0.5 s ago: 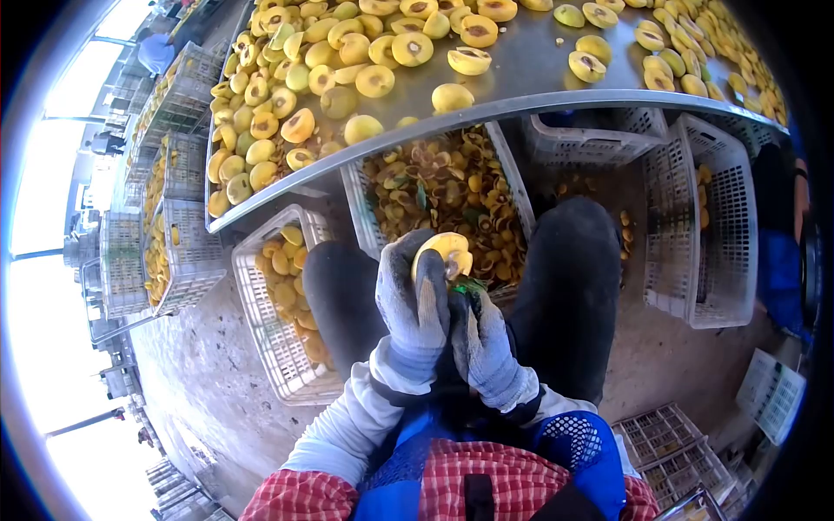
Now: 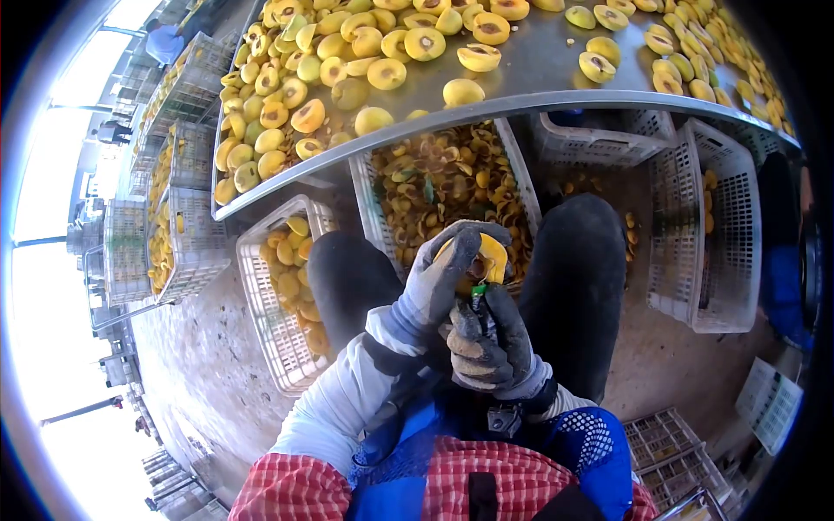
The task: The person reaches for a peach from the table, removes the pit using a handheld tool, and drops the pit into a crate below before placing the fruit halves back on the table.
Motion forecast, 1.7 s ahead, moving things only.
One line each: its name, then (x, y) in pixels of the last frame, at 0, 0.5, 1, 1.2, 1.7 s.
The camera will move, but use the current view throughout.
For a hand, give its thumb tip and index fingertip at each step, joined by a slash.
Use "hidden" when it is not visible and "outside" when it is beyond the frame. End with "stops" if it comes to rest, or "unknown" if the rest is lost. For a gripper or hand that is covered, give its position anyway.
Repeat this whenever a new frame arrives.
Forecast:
yellow peach half: (480, 258) (423, 270) hidden hidden hidden
pitting tool with green collar: (480, 300) (433, 308) (442, 252) (456, 236) (458, 224)
greenish-yellow peach half: (349, 94) (349, 94) (349, 94) (352, 94) (427, 189)
left hand: (469, 230)/(498, 231) (392, 244)/(422, 247) (315, 157)/(309, 128) (354, 107)/(356, 74) (393, 156)/(435, 158)
right hand: (492, 287)/(465, 327) (450, 294)/(429, 332) (452, 257)/(432, 287) (464, 242)/(442, 267) (458, 236)/(452, 236)

